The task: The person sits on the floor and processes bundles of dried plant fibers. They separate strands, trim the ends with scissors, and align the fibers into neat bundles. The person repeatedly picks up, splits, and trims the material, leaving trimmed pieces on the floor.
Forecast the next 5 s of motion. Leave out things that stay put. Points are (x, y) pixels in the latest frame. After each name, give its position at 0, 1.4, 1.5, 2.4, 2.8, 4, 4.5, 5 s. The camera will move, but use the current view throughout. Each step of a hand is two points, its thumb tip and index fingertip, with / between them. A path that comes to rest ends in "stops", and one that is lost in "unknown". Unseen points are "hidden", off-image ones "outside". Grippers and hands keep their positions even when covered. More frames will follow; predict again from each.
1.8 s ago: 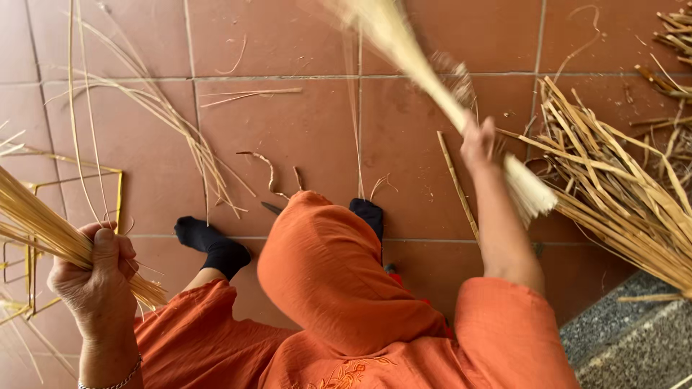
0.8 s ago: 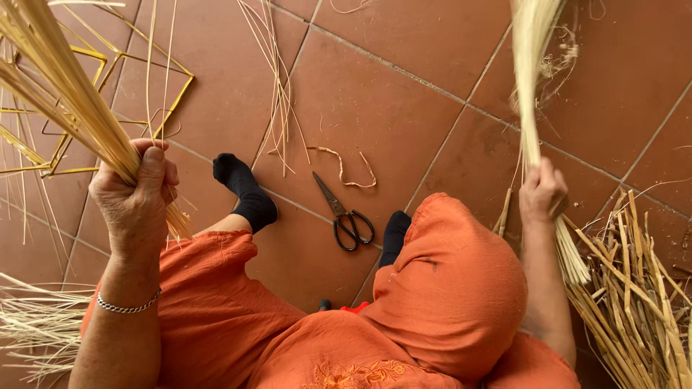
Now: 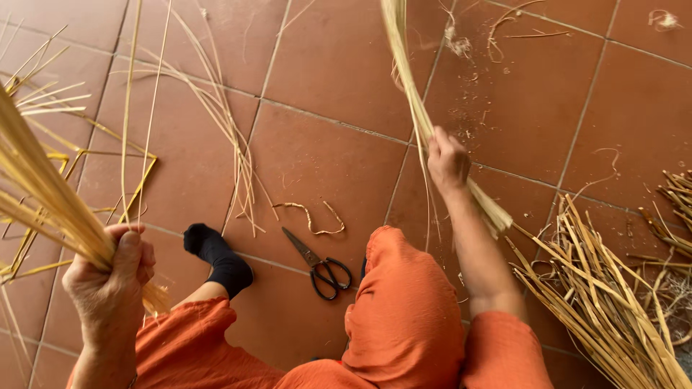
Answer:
golden fiber bundle: (49, 205) (62, 166) (56, 175) (76, 232) (94, 249) hidden hidden hidden
tied pale fiber bundle: (417, 108) (376, 101) (333, 96) (450, 132) (472, 222) (470, 180) (500, 189) (420, 116)
long thin fiber strand: (155, 108) (179, 109) (177, 113) (136, 113) (129, 136) hidden hidden hidden
left hand: (133, 235)/(137, 231) (158, 234)/(163, 229) (155, 239)/(161, 233) (137, 236)/(143, 239) (133, 238)/(136, 239) unknown
right hand: (432, 142)/(432, 140) (384, 165)/(397, 152) (363, 156)/(370, 144) (444, 186)/(448, 200) (438, 265)/(448, 257) (441, 230)/(448, 222) (462, 228)/(475, 220) (456, 204)/(467, 199)

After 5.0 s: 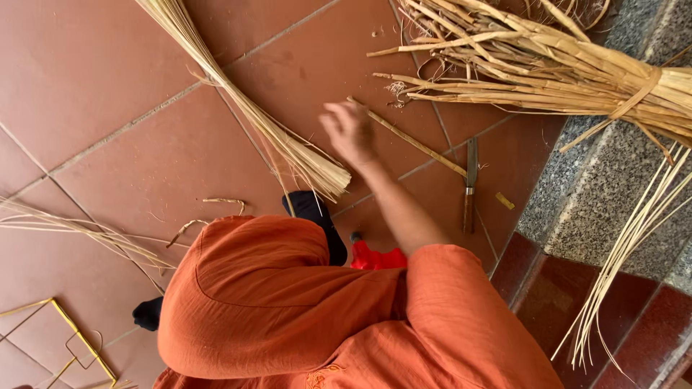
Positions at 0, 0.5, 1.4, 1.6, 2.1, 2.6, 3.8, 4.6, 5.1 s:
golden fiber bundle: hidden (13, 381) (60, 304) (59, 304) (84, 285) (107, 231) (94, 266) (95, 306) (67, 369)
single thick dried stalk: (409, 138) (428, 115) (300, 51) stops
long thin fiber strand: hidden hidden outside outside outside (95, 142) (49, 198) (98, 202) (98, 202)
right hand: (325, 119)/(330, 107) (431, 122)/(433, 122) (112, 258)/(114, 250) (80, 283)/(85, 271) (126, 257)/(121, 252) (143, 200)/(137, 191) (128, 259)/(131, 253) (240, 220)/(224, 243) (216, 270)/(219, 276)

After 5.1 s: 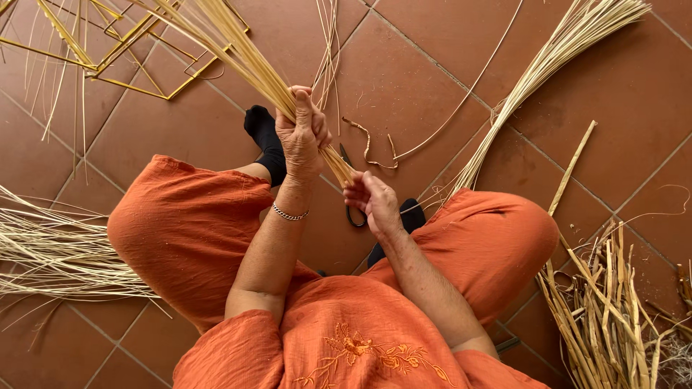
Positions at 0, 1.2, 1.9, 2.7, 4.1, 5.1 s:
golden fiber bundle: (265, 78) (530, 65) (279, 83) (255, 83) (321, 49) (298, 44)
left hand: (300, 95)/(309, 93) (381, 105)/(400, 86) (327, 106)/(371, 70) (301, 124)/(328, 88) (369, 102)/(388, 109) (376, 97)/(403, 88)
right hand: (369, 172)/(353, 174) (455, 104)/(433, 113) (332, 128)/(360, 72) (326, 113)/(331, 90) (403, 90)/(406, 79) (398, 126)/(409, 103)

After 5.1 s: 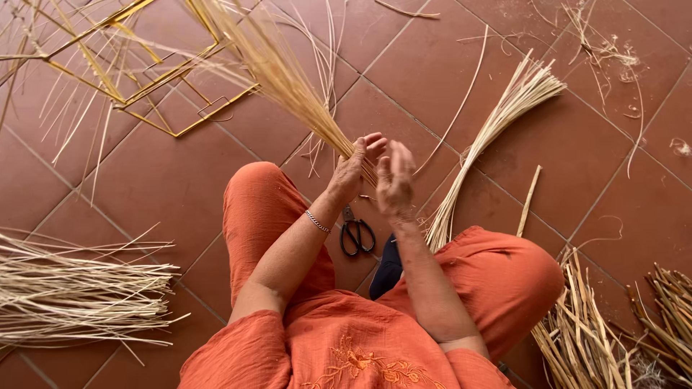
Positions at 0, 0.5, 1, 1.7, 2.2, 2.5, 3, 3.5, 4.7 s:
golden fiber bundle: (297, 97) (281, 122) (308, 124) (289, 128) (288, 96) (283, 90) (359, 79) (348, 90) (328, 82)
left hand: (360, 140)/(380, 136) (336, 164)/(349, 148) (346, 160)/(364, 162) (337, 160)/(355, 154) (337, 126)/(362, 131) (347, 135)/(353, 132) (373, 144)/(381, 145) (366, 151)/(372, 155) (373, 157)/(383, 151)
right hand: (378, 163)/(385, 148) (353, 170)/(357, 145) (352, 162)/(357, 146) (333, 172)/(341, 150) (355, 190)/(366, 161) (356, 183)/(357, 184) (371, 176)/(362, 177) (390, 164)/(391, 161) (381, 159)/(379, 142)

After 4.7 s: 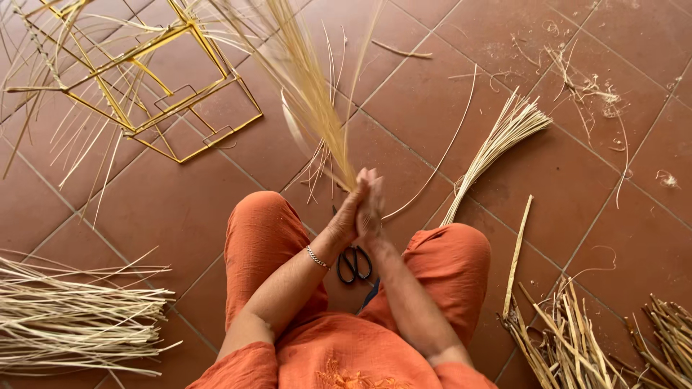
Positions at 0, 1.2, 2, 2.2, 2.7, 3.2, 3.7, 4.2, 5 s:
golden fiber bundle: (321, 113) (371, 118) (417, 138) (400, 136) (347, 102) (363, 115) (375, 105) (406, 125) (427, 147)
small bunch of thin fiber strands: hidden hidden hidden hidden hidden hidden (311, 114) (300, 122) (281, 119)
left hand: (362, 183)/(374, 178) (380, 151)/(365, 118) (424, 172)/(421, 136) (413, 174)/(408, 145) (379, 148)/(385, 145) (301, 133)/(302, 117) (312, 117)/(319, 109) (298, 117)/(309, 119) (269, 112)/(279, 113)
right hand: (370, 186)/(369, 169) (363, 199)/(366, 199) (382, 172)/(386, 162) (376, 172)/(379, 166) (371, 191)/(379, 189) (401, 181)/(405, 189) (409, 163)/(413, 167) (413, 154)/(409, 164) (415, 173)/(415, 170)

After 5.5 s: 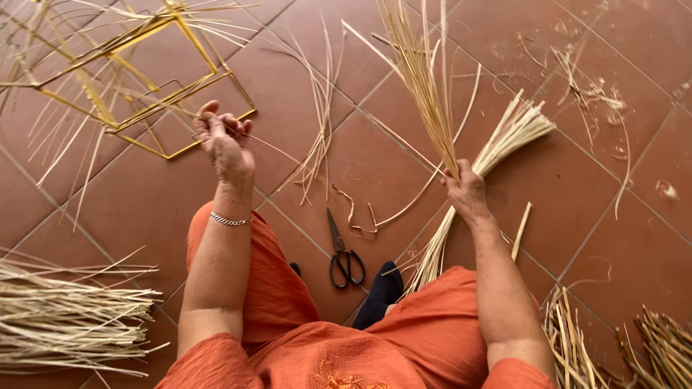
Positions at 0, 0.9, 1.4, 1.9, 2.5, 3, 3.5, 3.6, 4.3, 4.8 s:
golden fiber bundle: (435, 119) (389, 157) (436, 156) (509, 151) (441, 142) (431, 158) (514, 159) (523, 156) (425, 160) (426, 158)
small bunch of thin fiber strands: (227, 126) (275, 107) (230, 121) (202, 147) (266, 125) (275, 126) (206, 138) (198, 139) (291, 137) (296, 138)
left hand: (211, 112)/(219, 105) (271, 93)/(277, 88) (222, 98)/(236, 102) (139, 125)/(158, 124) (279, 96)/(277, 88) (280, 92)/(295, 97) (136, 115)/(161, 114) (125, 122)/(150, 119) (296, 101)/(296, 90) (301, 102)/(305, 89)
right hand: (447, 172)/(447, 169) (425, 195)/(428, 188) (457, 188)/(465, 185) (511, 182)/(523, 190) (460, 177)/(474, 178) (452, 184)/(461, 183) (515, 182)/(528, 187) (520, 182)/(533, 188) (447, 182)/(460, 181) (448, 182)/(461, 180)

